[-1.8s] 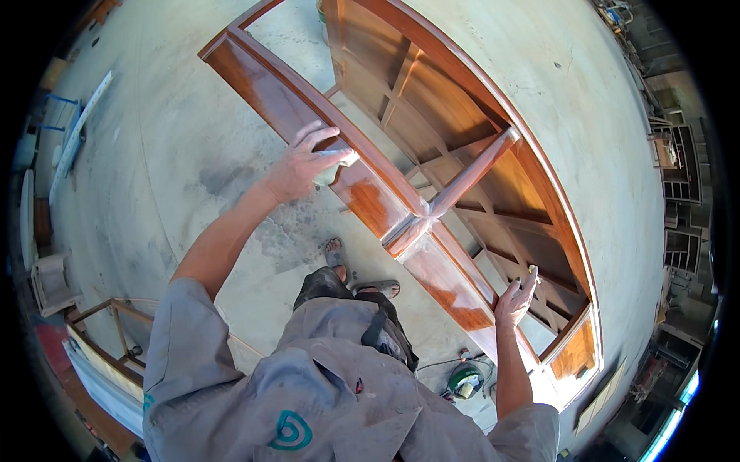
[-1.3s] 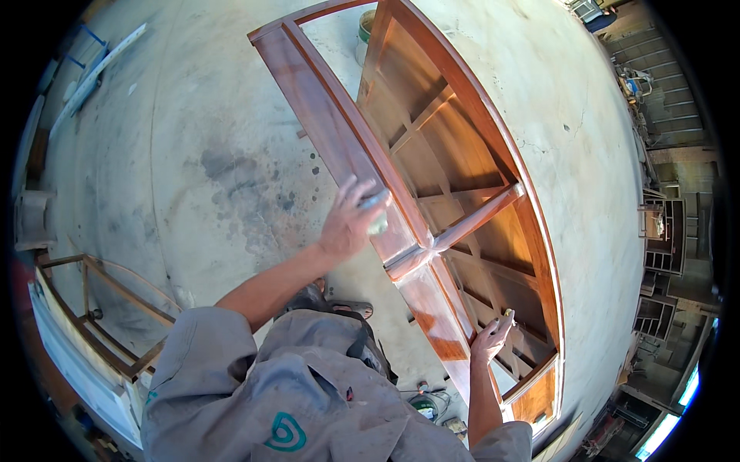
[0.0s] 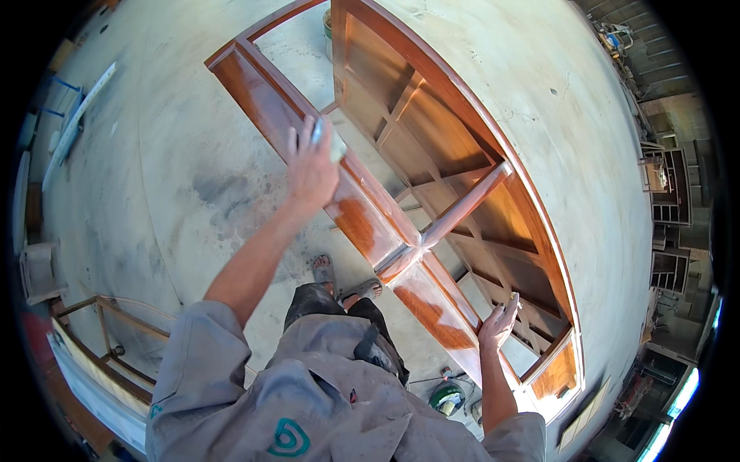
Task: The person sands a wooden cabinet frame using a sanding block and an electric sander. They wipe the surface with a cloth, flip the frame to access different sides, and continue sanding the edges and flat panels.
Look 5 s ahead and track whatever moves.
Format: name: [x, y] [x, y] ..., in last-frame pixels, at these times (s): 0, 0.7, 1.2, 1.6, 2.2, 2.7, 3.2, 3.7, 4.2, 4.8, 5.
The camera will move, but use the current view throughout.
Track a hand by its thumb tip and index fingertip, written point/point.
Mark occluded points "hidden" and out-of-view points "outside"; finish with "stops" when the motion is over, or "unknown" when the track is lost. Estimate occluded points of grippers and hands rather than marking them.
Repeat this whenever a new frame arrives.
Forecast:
pale sandpaper piece: [333, 146] [323, 128] [357, 178] [374, 233] [379, 236] [355, 169] [268, 70] [278, 92] [239, 67] [235, 71] [206, 101]
cigarette in yellow holder: [517, 301] [514, 294] [513, 295] [511, 294] [511, 296] [482, 219] [449, 185] [451, 188] stops
left hand: [343, 162]/[332, 130] [344, 144]/[312, 122] [364, 189]/[345, 160] [380, 258]/[389, 230] [379, 242]/[378, 213] [365, 174]/[334, 148] [287, 83]/[263, 69] [285, 98]/[271, 75] [227, 85]/[240, 56] [224, 87]/[236, 61] [211, 105]/[220, 78]
right hand: [501, 309]/[517, 296] [501, 306]/[516, 289] [498, 305]/[514, 288] [498, 305]/[512, 287] [496, 308]/[513, 288] [454, 240]/[477, 212] [427, 206]/[445, 176] [430, 207]/[447, 179] [427, 214]/[444, 182] stops

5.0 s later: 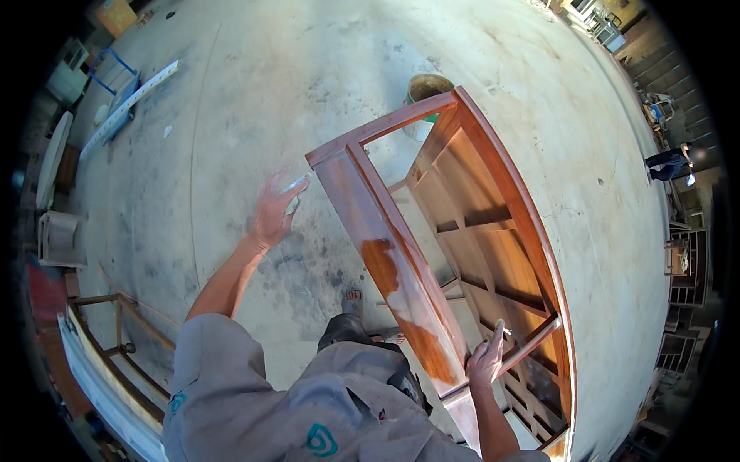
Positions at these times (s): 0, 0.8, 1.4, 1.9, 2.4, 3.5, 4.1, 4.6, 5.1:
pale sandpaper piece: [294, 196] [326, 170] [386, 267] [359, 172] [421, 316] [439, 97] [457, 98] [504, 155] [517, 246]
left hand: [297, 200]/[312, 175] [318, 188]/[335, 163] [381, 261]/[386, 236] [364, 185]/[353, 158] [420, 316]/[415, 285] [437, 108]/[448, 98] [450, 113]/[459, 108] [485, 168]/[497, 169] [518, 246]/[530, 245]

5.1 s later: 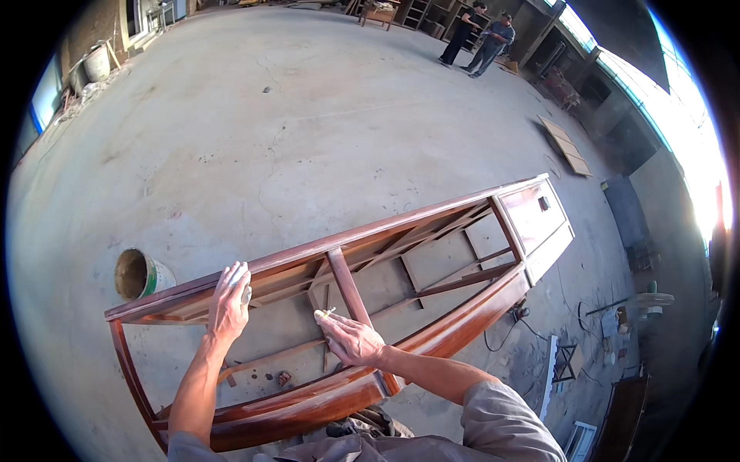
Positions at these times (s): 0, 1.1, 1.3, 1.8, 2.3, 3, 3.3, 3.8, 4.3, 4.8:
pale sandpaper piece: [244, 293] [133, 318] [109, 321] [127, 316] [148, 318] [239, 338] [260, 376] [268, 387] [307, 371] [319, 243]
cigarette in yellow holder: [327, 312] [344, 310] [344, 308] [345, 309] [341, 312] [338, 303] [360, 456] outside hidden hidden
left hand: [244, 292]/[246, 275] [144, 318]/[141, 303] [118, 324]/[112, 312] [133, 316]/[114, 307] [171, 319]/[153, 297] [237, 345]/[235, 317] [252, 375]/[240, 359] [258, 384]/[253, 377] [291, 374]/[285, 365] [180, 393]/[177, 387]
right hand: [333, 342]/[321, 315] [353, 337]/[335, 312] [354, 336]/[335, 310] [353, 337]/[336, 313] [349, 339]/[333, 314] [343, 330]/[333, 301] [358, 457]/[323, 431] outside [299, 355]/[295, 345] [316, 243]/[315, 237]

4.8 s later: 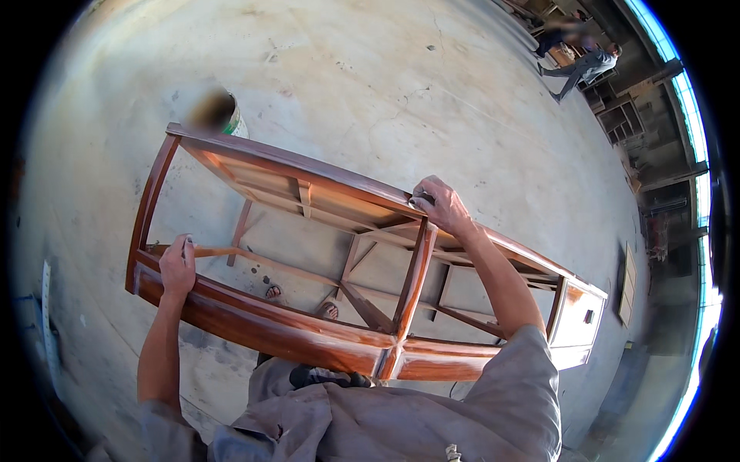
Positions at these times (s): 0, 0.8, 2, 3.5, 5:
pale sandpaper piece: [420, 202] [429, 203] [224, 130] [355, 457] [446, 433]
left hand: [187, 244]/[187, 238] [194, 252]/[193, 254] [217, 257]/[212, 262] [378, 301]/[392, 286] [491, 386]/[497, 378]
right hand: [418, 200]/[419, 195] [411, 202]/[412, 196] [192, 127]/[196, 123] [374, 460]/[370, 460] [461, 439]/[458, 439]

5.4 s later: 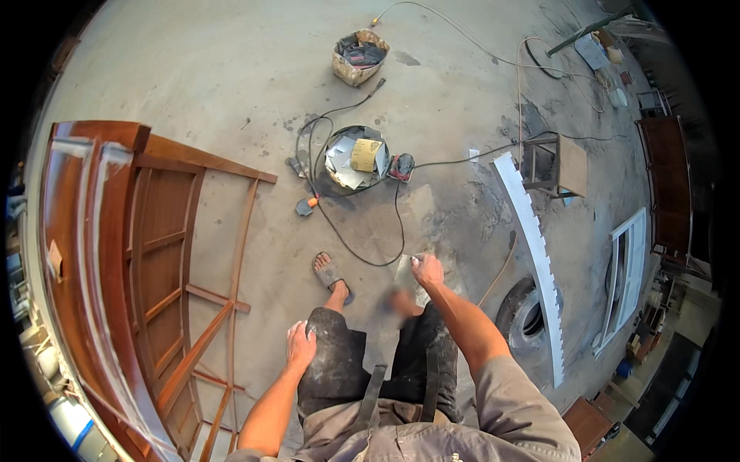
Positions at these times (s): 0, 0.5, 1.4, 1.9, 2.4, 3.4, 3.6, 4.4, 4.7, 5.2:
pale sandpaper piece: [407, 271] [390, 233] stops
black power cord with plug: [380, 83] [380, 83] [380, 83] [380, 83] [381, 88] [320, 149] [322, 163] [315, 173] [295, 189] [299, 191]
left hand: [313, 332]/[304, 321] [314, 286]/[307, 281] [298, 146]/[291, 141] [311, 148]/[305, 149] [306, 166]/[305, 165] [271, 273]/[269, 273] [270, 250]/[264, 244] [308, 194]/[305, 189] [287, 206]/[281, 208] [302, 217]/[288, 212]
right hand: [412, 258]/[419, 255] [404, 172]/[422, 155] [398, 167]/[415, 151] [401, 166]/[417, 150] stops

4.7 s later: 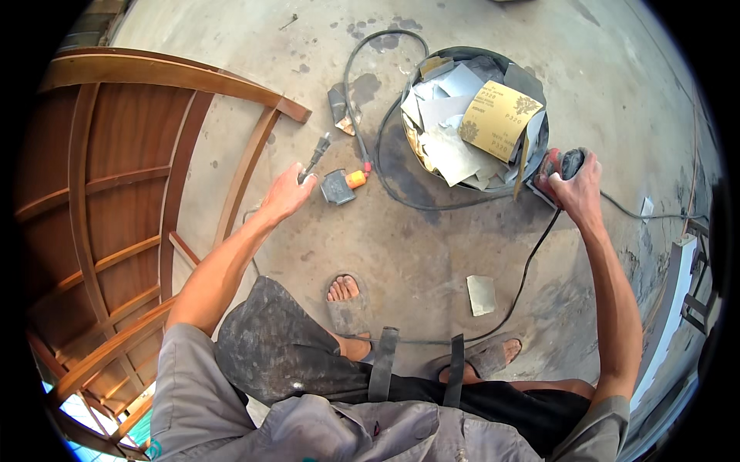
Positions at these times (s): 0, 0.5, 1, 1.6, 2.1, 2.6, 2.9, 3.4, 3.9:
red and black electric sander: [561, 171] [562, 176] [564, 176] [562, 176] [560, 174] [561, 172] [561, 172] [569, 176] [575, 176]
black power cord with plug: [320, 148] [340, 155] [326, 207] [324, 209] [321, 189] [327, 201] [325, 208] [324, 211] [329, 207]
orange and gray extension socket: [341, 186] [346, 187] [344, 194] [340, 198] [342, 197] [343, 200] stops
left hand: [315, 177]/[306, 175] [343, 201]/[324, 185] [342, 210]/[324, 193] [324, 219]/[319, 204] [311, 201]/[311, 186] [313, 206]/[308, 202] [312, 213]/[305, 210] [317, 218]/[305, 222] [325, 211]/[306, 218]
right hand: [558, 175]/[583, 150] [558, 179]/[583, 155] [561, 181]/[583, 156] [562, 181]/[583, 155] [559, 180]/[581, 156] [555, 180]/[582, 153] [556, 179]/[581, 153] [570, 189]/[596, 159] [577, 190]/[604, 158]

